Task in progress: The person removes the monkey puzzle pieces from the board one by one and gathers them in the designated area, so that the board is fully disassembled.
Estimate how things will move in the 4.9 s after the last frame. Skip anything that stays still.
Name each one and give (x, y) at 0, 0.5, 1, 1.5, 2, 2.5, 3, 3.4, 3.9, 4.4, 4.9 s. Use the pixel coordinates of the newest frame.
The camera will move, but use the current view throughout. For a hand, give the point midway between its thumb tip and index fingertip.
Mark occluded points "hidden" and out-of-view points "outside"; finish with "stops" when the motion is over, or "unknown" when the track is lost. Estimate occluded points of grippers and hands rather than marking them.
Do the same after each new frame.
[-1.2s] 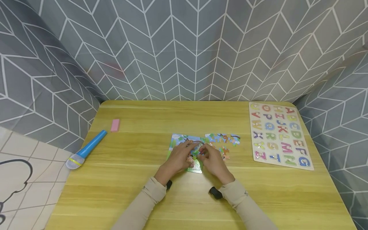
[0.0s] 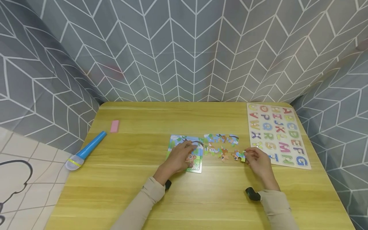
left hand: (194, 157) (195, 153) (176, 159) (178, 161) stops
right hand: (243, 152) (242, 151) (237, 152) (203, 152) (187, 160) (183, 161) (183, 161) (183, 162) (183, 162) (183, 161) (178, 159)

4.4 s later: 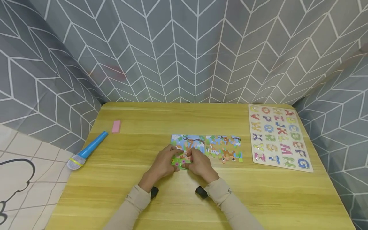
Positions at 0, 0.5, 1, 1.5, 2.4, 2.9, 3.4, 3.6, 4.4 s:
green flower corner puzzle piece: (177, 162) (178, 159) (177, 159) (193, 161) (211, 166) (209, 168) hidden hidden hidden
right hand: (183, 162) (179, 160) (178, 159) (196, 159) (213, 164) (211, 163) (193, 162) stops

